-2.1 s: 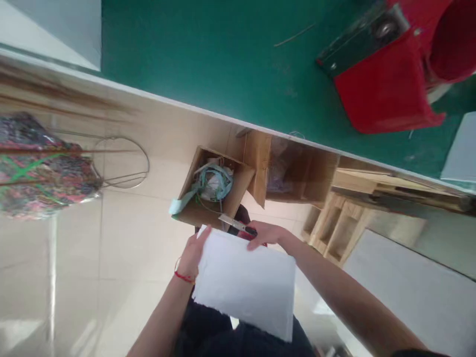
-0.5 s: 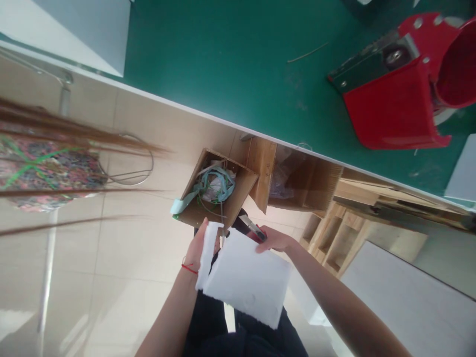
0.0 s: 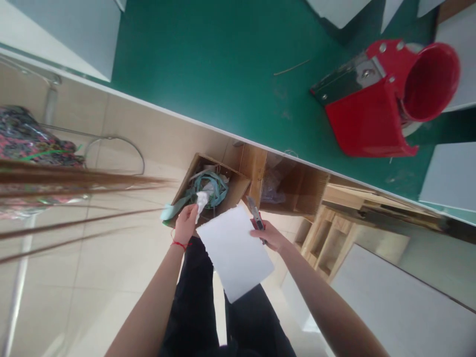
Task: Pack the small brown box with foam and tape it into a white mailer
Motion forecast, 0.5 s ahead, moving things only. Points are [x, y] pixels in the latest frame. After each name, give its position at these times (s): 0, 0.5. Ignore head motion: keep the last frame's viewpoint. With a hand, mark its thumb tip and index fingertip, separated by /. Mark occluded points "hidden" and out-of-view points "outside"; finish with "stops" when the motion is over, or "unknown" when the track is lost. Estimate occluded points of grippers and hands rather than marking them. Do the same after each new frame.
white foam sheet: [235, 251] [208, 239]
red utility knife: [257, 219] [246, 220]
left hand: [198, 205]/[198, 209] [196, 227]/[193, 221]
right hand: [249, 235]/[248, 230] [242, 214]/[240, 219]

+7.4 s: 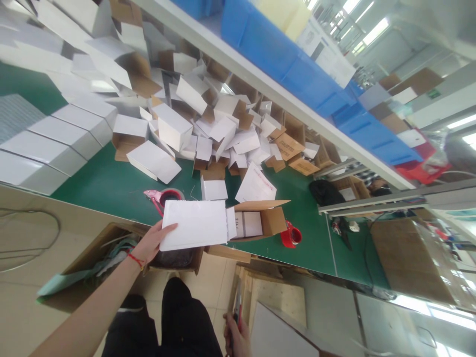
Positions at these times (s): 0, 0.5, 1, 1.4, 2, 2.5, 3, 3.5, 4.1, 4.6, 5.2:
white foam sheet: [194, 224] [194, 225] [134, 298] [79, 320] [88, 311] [92, 309] stops
red utility knife: hidden [238, 279] [207, 246] [133, 269] [104, 284] [102, 284] [100, 283] [95, 282] [93, 281] [97, 283] [99, 285]
left hand: [179, 226]/[179, 220] [178, 227]/[178, 221] [109, 282]/[125, 261] [58, 298]/[80, 276] [83, 292]/[94, 279] [89, 287]/[94, 281] [92, 293]/[96, 279] [94, 293]/[95, 280] [95, 291]/[96, 281] stops

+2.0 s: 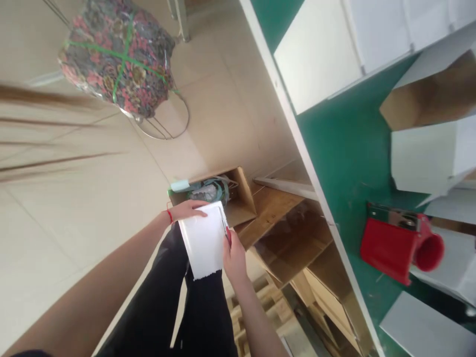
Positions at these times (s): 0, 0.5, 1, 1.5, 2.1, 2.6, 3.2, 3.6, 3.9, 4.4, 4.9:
red utility knife: [227, 230] [218, 221] [216, 219] [215, 215] [214, 213] [216, 218] [218, 222] [219, 222] [218, 224] [221, 230] [222, 240]
right hand: [227, 238]/[224, 231] [217, 228]/[217, 227] [216, 224]/[217, 223] [215, 220]/[216, 221] [215, 221]/[216, 222] [217, 225]/[218, 225] [219, 230]/[219, 231] [220, 231]/[221, 231] [220, 233]/[220, 234] [222, 239]/[222, 239] [223, 249]/[224, 250]

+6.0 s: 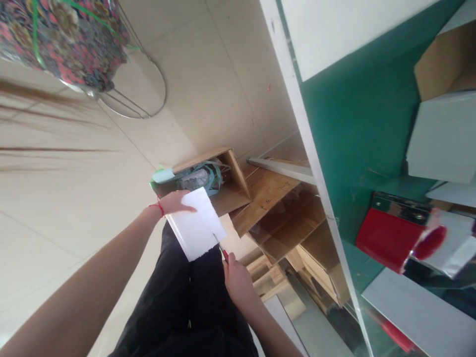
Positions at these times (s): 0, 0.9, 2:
red utility knife: [224, 252] [228, 259] [364, 183]
left hand: [196, 210]/[191, 195] [193, 209]/[189, 195] [177, 221]/[174, 212]
right hand: [226, 262]/[226, 262] [231, 268]/[230, 269] [298, 229]/[312, 218]

